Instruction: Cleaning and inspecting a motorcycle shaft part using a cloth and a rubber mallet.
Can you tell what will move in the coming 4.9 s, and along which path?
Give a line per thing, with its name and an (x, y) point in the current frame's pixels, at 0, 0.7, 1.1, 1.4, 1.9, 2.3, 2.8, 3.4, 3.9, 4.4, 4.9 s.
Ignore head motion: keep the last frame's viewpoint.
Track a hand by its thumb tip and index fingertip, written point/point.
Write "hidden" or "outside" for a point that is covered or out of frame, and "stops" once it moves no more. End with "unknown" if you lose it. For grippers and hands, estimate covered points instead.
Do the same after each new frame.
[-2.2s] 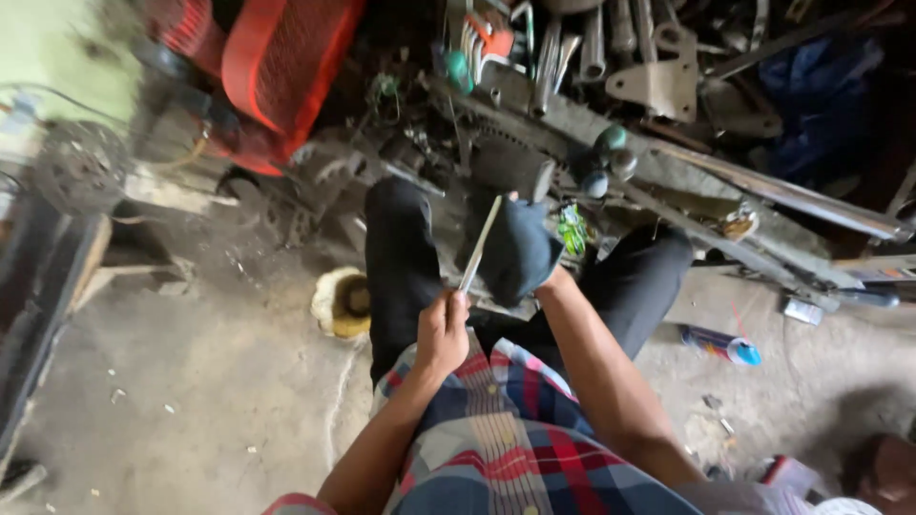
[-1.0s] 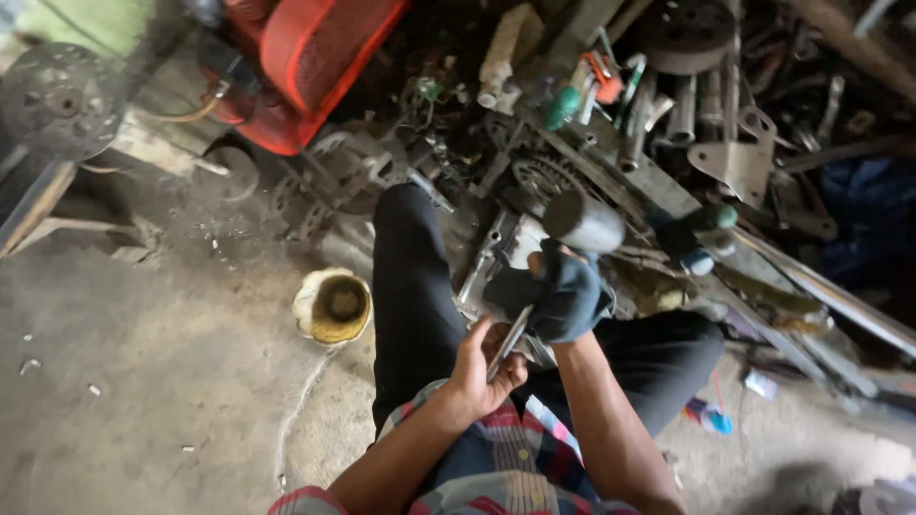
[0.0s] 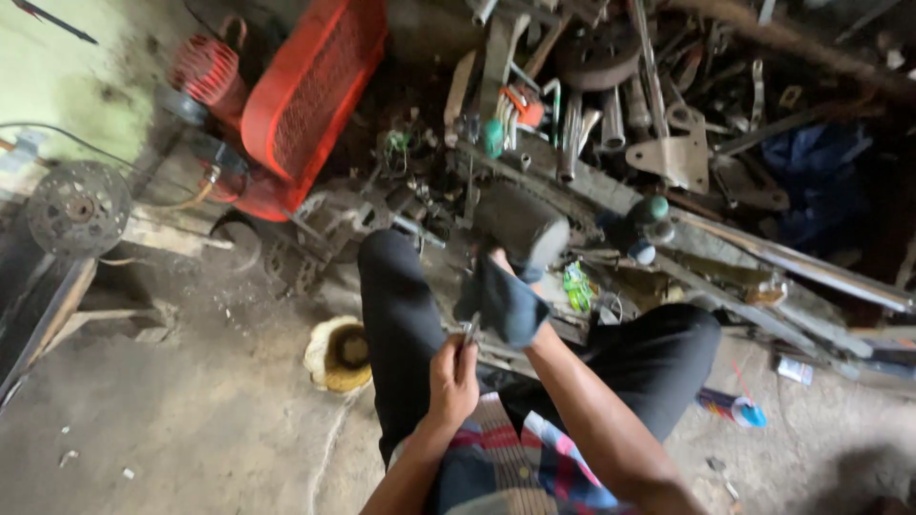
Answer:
rubber mallet with metal handle: (510, 243) (484, 235) (479, 236) (484, 230) (486, 237) (486, 239) (492, 238) (510, 225) (495, 244) (498, 200) (433, 266)
dark blue-grey cloth: (501, 303) (487, 297) (476, 295) (479, 291) (498, 293) (505, 293) (506, 293) (495, 286) (476, 288) (492, 293) (473, 327)
left hand: (473, 345)/(476, 343) (453, 350)/(456, 380) (446, 336)/(466, 355) (441, 325)/(461, 350) (456, 335)/(456, 382) (450, 330)/(456, 374) (449, 332)/(463, 365) (473, 335)/(479, 373) (413, 326)/(440, 334) (438, 324)/(444, 312) (448, 280)/(454, 272)
right hand: (486, 263)/(480, 275) (468, 253)/(457, 268) (468, 246)/(463, 262) (478, 247)/(468, 257) (480, 251)/(461, 262) (498, 283)/(495, 277) (505, 239)/(488, 234) (517, 242)/(496, 244) (490, 264)/(478, 255) (495, 259)/(485, 270) (463, 303)/(455, 303)

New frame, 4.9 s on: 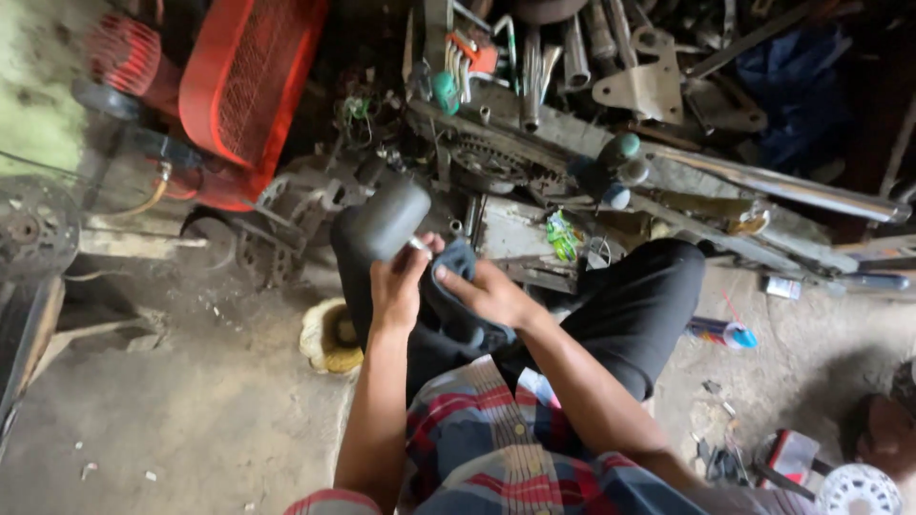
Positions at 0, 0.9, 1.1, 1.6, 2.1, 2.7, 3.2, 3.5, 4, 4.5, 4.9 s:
rubber mallet with metal handle: (405, 236) (359, 207) (348, 218) (376, 244) (378, 252) (378, 248) (371, 248) (388, 239) (380, 224) (390, 224) (397, 229)
dark blue-grey cloth: (455, 293) (512, 291) (503, 287) (486, 285) (489, 282) (478, 285) (495, 272) (493, 249) (481, 284) (484, 316) (481, 263)
left hand: (423, 248)/(429, 239) (338, 207)/(353, 204) (336, 217)/(355, 217) (382, 236)/(390, 250) (393, 245)/(390, 248) (397, 242)/(390, 243) (393, 243)/(387, 250) (411, 239)/(404, 239) (401, 220)/(404, 238) (422, 220)/(421, 236) (413, 219)/(415, 233)
right hand: (442, 271)/(434, 271) (519, 275)/(515, 290) (520, 267)/(510, 280) (504, 254)/(485, 261) (518, 250)/(498, 251) (497, 255)/(482, 258) (523, 247)/(496, 249) (511, 247)/(488, 243) (511, 297)/(491, 298) (487, 283)/(486, 304) (505, 267)/(489, 275)

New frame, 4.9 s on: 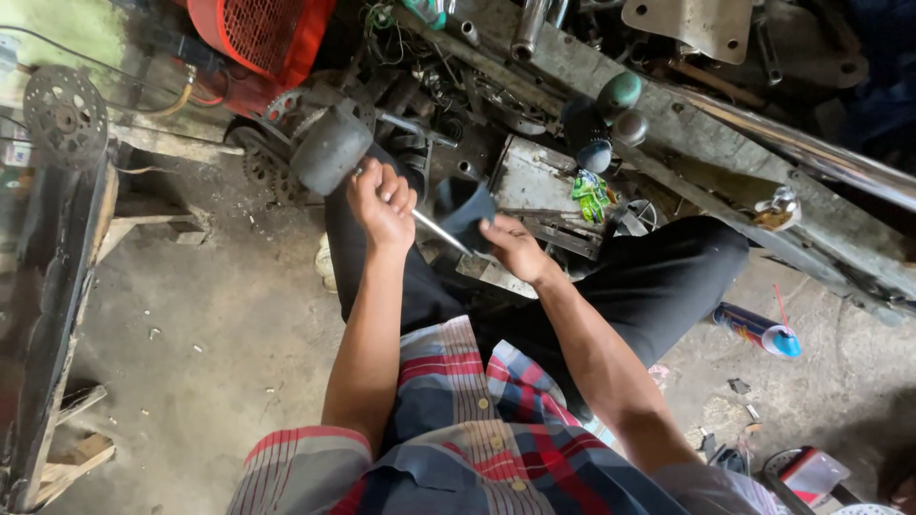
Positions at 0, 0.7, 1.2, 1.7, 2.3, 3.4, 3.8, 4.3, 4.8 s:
rubber mallet with metal handle: (355, 172) (347, 162) (354, 165) (364, 156) (425, 166) (453, 202) (461, 200) (459, 212) (466, 211)
dark blue-grey cloth: (464, 213) (466, 264) (470, 262) (464, 254) (456, 250) (464, 243) (479, 224) (473, 244) (484, 240)
left hand: (372, 162)/(376, 177) (356, 158)/(365, 184) (363, 156)/(371, 182) (364, 162)/(385, 154) (430, 175)/(440, 172) (412, 186)/(414, 160) (461, 207)/(428, 196) (454, 230)/(441, 182) (442, 250)/(441, 202)
right hand: (487, 220)/(471, 227) (462, 251)/(471, 265) (463, 267)/(463, 267) (465, 253)/(463, 256) (457, 261)/(475, 253) (472, 245)/(465, 243) (475, 222)/(474, 215) (478, 233)/(470, 226) (483, 227)/(473, 228)

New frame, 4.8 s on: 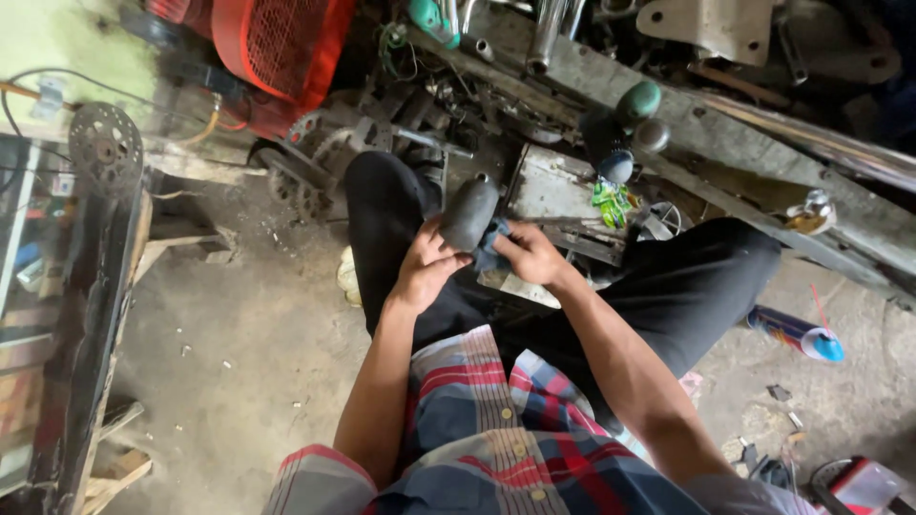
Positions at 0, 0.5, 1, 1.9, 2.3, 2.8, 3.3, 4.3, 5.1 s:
rubber mallet with metal handle: (474, 222) (473, 235) (477, 228) (484, 180) (454, 187) (432, 184) (480, 153) (455, 137) (476, 122)
dark blue-grey cloth: (492, 250) (491, 264) (496, 266) (515, 213) (506, 239) (516, 266) (534, 259) (516, 264) (522, 255)
left hand: (451, 261)/(449, 214) (468, 256)/(411, 196) (483, 244)/(423, 203) (491, 210)/(496, 194) (470, 203)/(481, 193) (422, 178)/(430, 199) (471, 172)/(483, 169) (468, 160)/(480, 189) (481, 170)/(503, 175)
right hand: (491, 237)/(481, 239) (491, 243)/(481, 251) (488, 253)/(484, 249) (515, 219)/(514, 218) (510, 244)/(517, 238) (522, 258)/(536, 262) (539, 253)/(551, 255) (525, 261)/(528, 260) (530, 252)/(530, 255)

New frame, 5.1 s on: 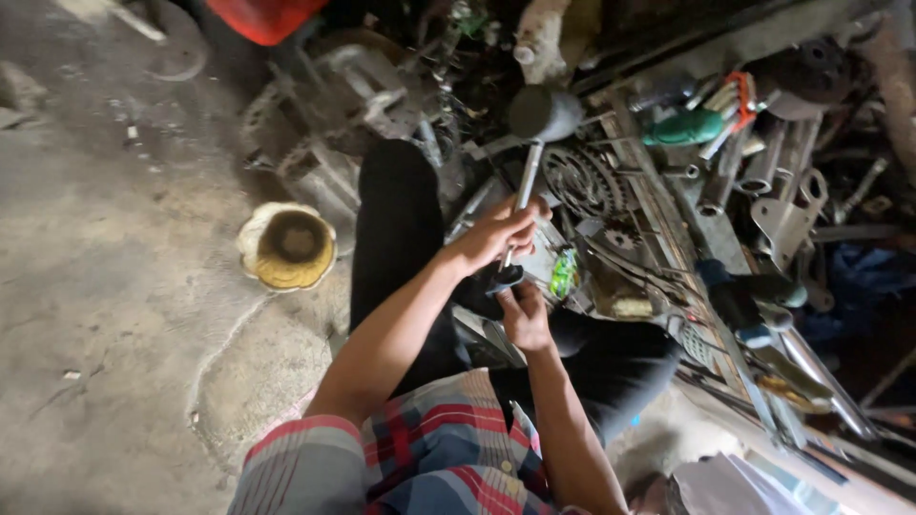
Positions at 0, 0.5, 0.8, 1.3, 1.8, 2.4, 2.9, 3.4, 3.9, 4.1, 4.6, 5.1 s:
rubber mallet with metal handle: (535, 149) (512, 186) (498, 189) (539, 232) (541, 213) (539, 221) (545, 225) (523, 238) (502, 226) (506, 224) (533, 228) (507, 204)
dark blue-grey cloth: (490, 286) (491, 313) (499, 309) (515, 266) (512, 259) (504, 260) (517, 254) (495, 274) (497, 261) (495, 279) (510, 262) (498, 247)
left hand: (534, 208)/(545, 222) (502, 172)/(479, 142) (506, 175)/(472, 150) (540, 225)/(531, 183) (532, 220)/(521, 173) (531, 216)/(522, 174) (522, 231)/(522, 191) (522, 240)/(530, 180) (527, 227)/(495, 185) (529, 216)/(492, 182) (534, 222)/(527, 177) (522, 209)/(474, 170)
right hand: (500, 289)/(495, 289) (505, 318)/(502, 317) (504, 316)/(500, 307) (540, 244)/(522, 248) (546, 221)/(526, 220) (546, 240)/(525, 239) (544, 241)/(532, 235) (530, 258)/(521, 259) (501, 269)/(498, 267) (508, 270)/(503, 271) (541, 244)/(525, 246) (499, 232)/(515, 228)

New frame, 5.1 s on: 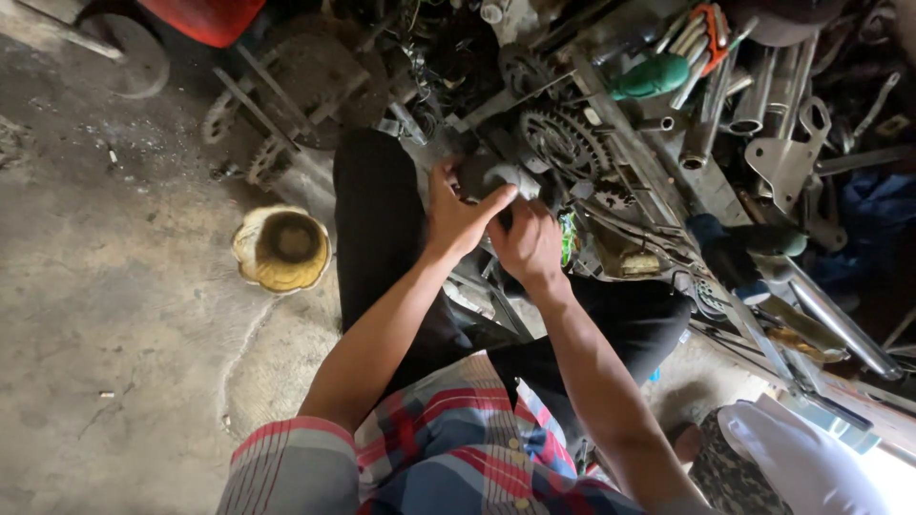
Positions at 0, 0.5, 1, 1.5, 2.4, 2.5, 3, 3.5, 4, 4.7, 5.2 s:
rubber mallet with metal handle: (497, 189) (472, 185) (494, 187) (474, 166) (436, 119) (435, 121) (465, 138) (487, 170) (464, 167) (476, 196) (467, 193)
dark blue-grey cloth: (494, 233) (489, 253) (489, 234) (496, 279) (468, 276) (472, 261) (513, 216) (496, 208) (599, 183) (562, 169) (598, 167)
left hand: (512, 193)/(459, 159) (465, 176)/(422, 125) (483, 194)/(453, 114) (463, 152)/(404, 121) (470, 156)/(457, 174) (471, 156)/(455, 173) (487, 216)/(470, 208) (456, 207)/(459, 232) (446, 202)/(445, 210) (458, 227)/(456, 233) (448, 227)/(443, 244)
right hand: (493, 218)/(509, 211) (505, 251)/(503, 265) (512, 211)/(491, 222) (512, 272)/(504, 260) (482, 274)/(478, 279) (484, 268)/(485, 278) (544, 196)/(532, 202) (522, 187)/(500, 182) (624, 205)/(616, 177) (588, 171)/(552, 182) (620, 191)/(600, 151)

